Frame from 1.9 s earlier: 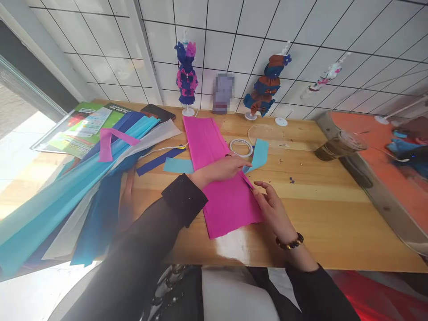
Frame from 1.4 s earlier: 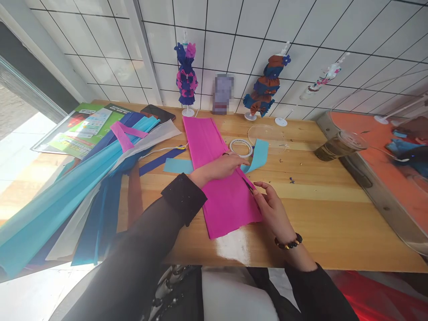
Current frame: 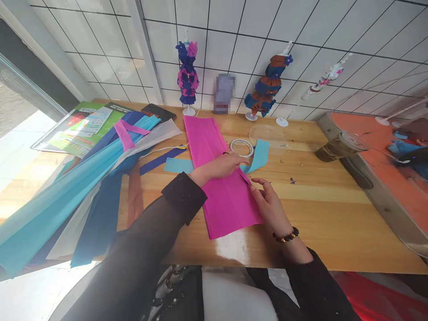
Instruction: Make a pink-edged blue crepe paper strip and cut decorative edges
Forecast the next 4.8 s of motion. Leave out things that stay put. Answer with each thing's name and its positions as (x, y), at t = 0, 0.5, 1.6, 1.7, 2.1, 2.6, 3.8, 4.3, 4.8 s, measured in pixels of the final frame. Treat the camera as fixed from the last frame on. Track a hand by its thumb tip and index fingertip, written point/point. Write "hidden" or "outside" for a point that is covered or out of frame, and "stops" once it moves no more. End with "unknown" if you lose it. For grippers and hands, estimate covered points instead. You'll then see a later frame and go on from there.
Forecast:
large pink crepe paper sheet: (221, 185) (221, 185) (215, 173) (214, 173) (216, 171) (220, 185) (210, 216) stops
black thread snips: (250, 186) (250, 186) (265, 234) (250, 240) (214, 239) (251, 243) (266, 232) (257, 222) (262, 216)
left hand: (240, 164)/(251, 166) (240, 165)/(251, 165) (198, 143)/(190, 131) (196, 142)/(188, 131) (191, 136)/(187, 125) (187, 150)/(187, 145) (232, 193)/(229, 191) (233, 193)/(230, 194) (236, 193)/(233, 195)
right hand: (252, 187)/(251, 181) (252, 188)/(251, 185) (260, 239)/(258, 223) (248, 246)/(243, 230) (219, 243)/(216, 237) (255, 248)/(249, 244) (265, 237)/(257, 233) (257, 227)/(251, 221) (262, 220)/(255, 217)

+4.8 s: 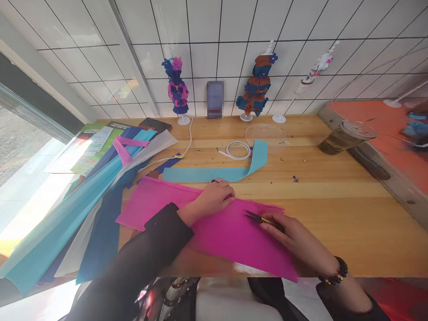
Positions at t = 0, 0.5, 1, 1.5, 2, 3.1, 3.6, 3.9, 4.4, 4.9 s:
black thread snips: (263, 220) (262, 211) (248, 205) (245, 203) (245, 203) (246, 203) (243, 203) (241, 202) stops
left hand: (234, 198)/(232, 199) (234, 197)/(233, 199) (233, 196)/(234, 200) (232, 195)/(238, 195) (231, 195)/(239, 193) (228, 194)/(236, 189) (227, 193)/(234, 189) (226, 193)/(234, 189) (222, 194)/(234, 187) (220, 194)/(232, 187)
right hand: (263, 225)/(257, 221) (260, 215)/(258, 211) (247, 209)/(246, 206) (245, 207)/(244, 204) (244, 205)/(244, 207) (245, 205)/(244, 206) (242, 205)/(241, 207) (239, 205)/(238, 207) (241, 205)/(240, 207) (237, 204)/(237, 206)

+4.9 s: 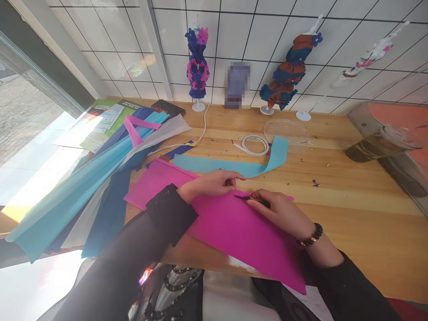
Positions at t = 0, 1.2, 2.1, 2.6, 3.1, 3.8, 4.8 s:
black thread snips: (252, 200) (252, 200) (247, 198) (246, 198) (245, 195) (241, 193) (239, 193)
left hand: (233, 189)/(247, 182) (227, 187)/(240, 182) (226, 187)/(238, 181) (225, 187)/(237, 181) (220, 184)/(234, 180) (221, 185)/(233, 179) (217, 183)/(229, 176)
right hand: (251, 202)/(249, 203) (250, 201)/(247, 204) (245, 199)/(242, 200) (245, 199)/(242, 201) (243, 198)/(241, 200) (239, 196)/(238, 198) (237, 196)/(236, 198)

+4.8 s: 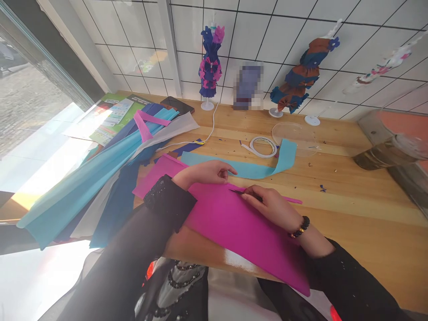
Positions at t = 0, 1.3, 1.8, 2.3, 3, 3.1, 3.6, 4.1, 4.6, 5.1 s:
large pink crepe paper sheet: (217, 214) (217, 213) (217, 213) (216, 213) (215, 213) (215, 213) (215, 213) (215, 213) (217, 214) (235, 221)
black thread snips: (247, 193) (242, 190) (243, 191) (240, 190) (233, 186) (233, 186) (233, 186) (233, 186) (251, 204) (263, 238)
left hand: (225, 182)/(237, 176) (225, 182)/(237, 176) (223, 181)/(234, 174) (220, 179)/(231, 173) (221, 180)/(232, 174) (221, 180)/(232, 174) (221, 180)/(232, 173) (221, 180)/(232, 173) (220, 180)/(230, 174) (223, 179)/(227, 174)
right hand: (245, 196)/(243, 198) (239, 191)/(238, 195) (240, 191)/(238, 196) (238, 192)/(236, 195) (228, 188)/(230, 193) (227, 187)/(228, 192) (228, 187)/(227, 190) (229, 188)/(227, 190) (250, 208)/(249, 202) (266, 246)/(264, 233)

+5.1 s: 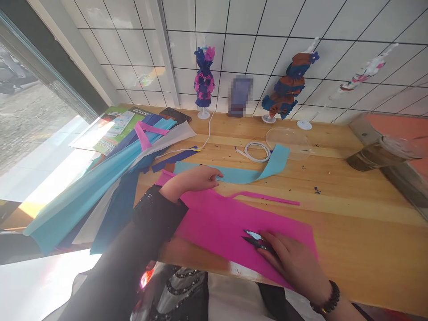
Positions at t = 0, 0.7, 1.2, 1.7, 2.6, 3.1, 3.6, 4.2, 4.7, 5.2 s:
large pink crepe paper sheet: (231, 225) (253, 225) (262, 225) (261, 224) stops
black thread snips: (259, 242) (304, 239) (268, 216) (266, 204) (257, 199) (257, 198) (258, 198) (259, 198) (262, 197) (252, 198)
left hand: (218, 184)/(223, 179) (216, 200)/(218, 194) (236, 192)/(234, 196) (235, 191)/(233, 195) (235, 191)/(233, 195) (235, 191)/(233, 196) (234, 191)/(232, 196) (235, 191)/(232, 196) (236, 191)/(233, 196) (232, 192)/(233, 196)
right hand: (262, 250)/(260, 237) (304, 245)/(296, 231) (269, 222)/(263, 213) (266, 208)/(261, 201) (256, 201)/(251, 199) (255, 201)/(252, 199) (256, 201)/(252, 200) (256, 201)/(251, 201) (259, 200)/(254, 200) (250, 201)/(247, 201)

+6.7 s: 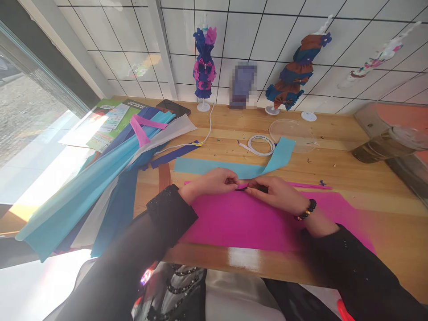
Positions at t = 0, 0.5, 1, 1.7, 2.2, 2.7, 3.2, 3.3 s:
black thread snips: (254, 187) (254, 188) (254, 188) (251, 188) (249, 188) (242, 188) stops
left hand: (236, 187)/(237, 191) (236, 187)/(237, 190) (235, 187)/(237, 191) (224, 185)/(226, 189) stops
right hand: (249, 190)/(249, 193) (249, 191)/(249, 194) (249, 191)/(249, 194) (248, 191)/(247, 194) (247, 191)/(246, 193) (240, 191)/(240, 193) (236, 190)/(236, 192) (236, 190)/(236, 192)

